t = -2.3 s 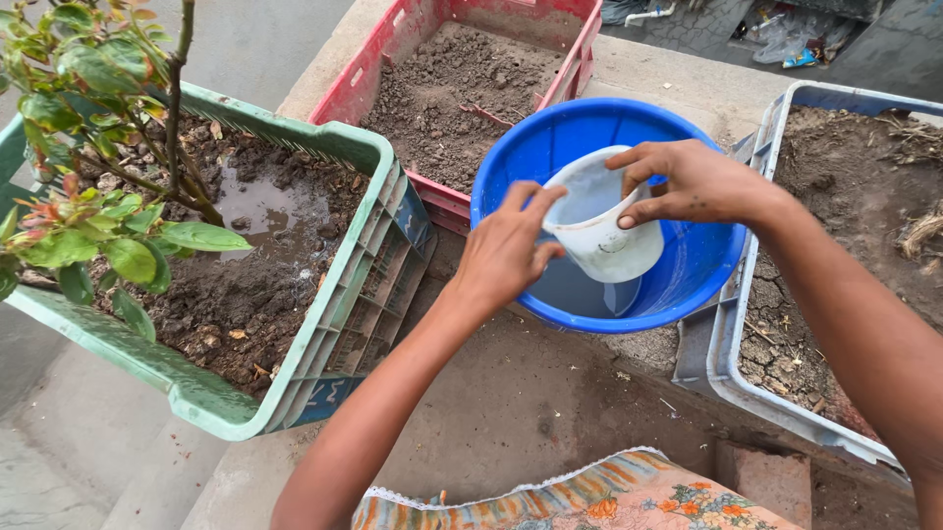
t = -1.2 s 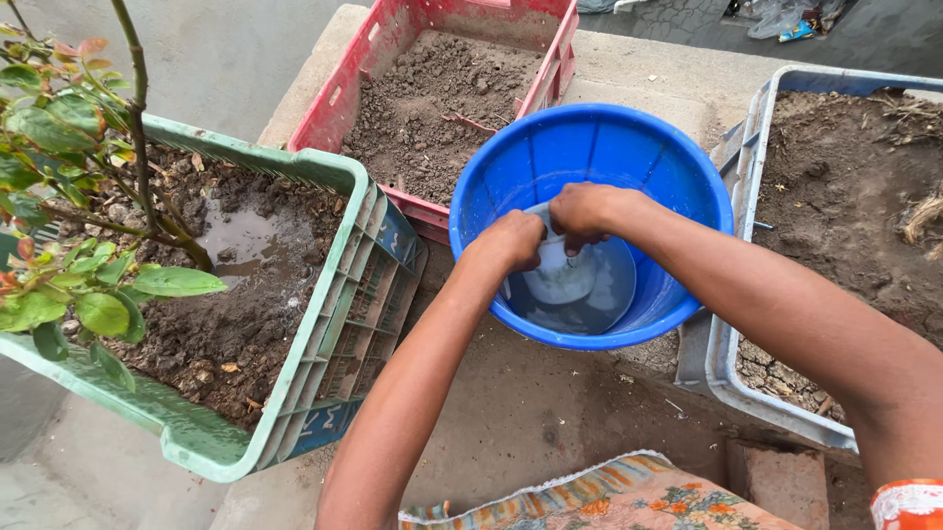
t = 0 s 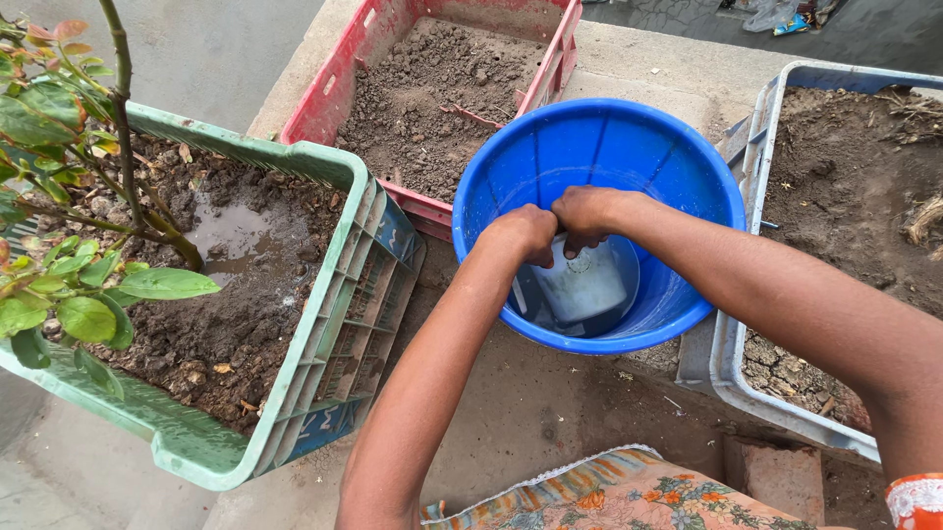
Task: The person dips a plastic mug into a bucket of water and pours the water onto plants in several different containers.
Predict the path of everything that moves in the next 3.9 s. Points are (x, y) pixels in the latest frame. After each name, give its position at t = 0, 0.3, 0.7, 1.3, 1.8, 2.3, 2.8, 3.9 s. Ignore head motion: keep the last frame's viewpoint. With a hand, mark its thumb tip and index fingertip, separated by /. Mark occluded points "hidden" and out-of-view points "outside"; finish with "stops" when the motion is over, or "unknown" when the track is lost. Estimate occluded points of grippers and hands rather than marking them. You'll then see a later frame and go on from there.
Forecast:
white plastic mug: (579, 278) (580, 278) (583, 277) (580, 278) (572, 273) (572, 273) (579, 271) (559, 211)
left hand: (545, 268)/(549, 245) (545, 268)/(550, 245) (547, 271)/(547, 249) (541, 278)/(543, 260) (539, 276)/(541, 259) (535, 274)/(538, 261) (533, 262)/(538, 255) (503, 278)/(500, 181)
right hand: (573, 258)/(579, 246) (574, 259)/(578, 246) (576, 260)/(569, 239) (577, 264)/(566, 247) (574, 258)/(566, 241) (583, 265)/(577, 252) (581, 257)/(582, 244) (616, 224)/(617, 192)

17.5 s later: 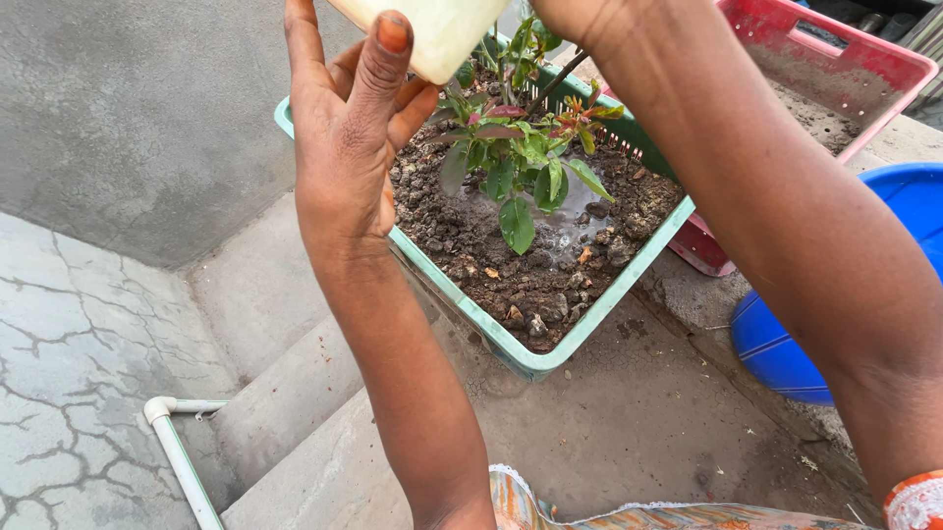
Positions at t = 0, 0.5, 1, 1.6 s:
white plastic mug: (435, 21) (430, 44) (405, 76) (418, 98)
left hand: (391, 46)/outside (394, 93)/outside (347, 152)/(278, 22) (347, 181)/(288, 34)

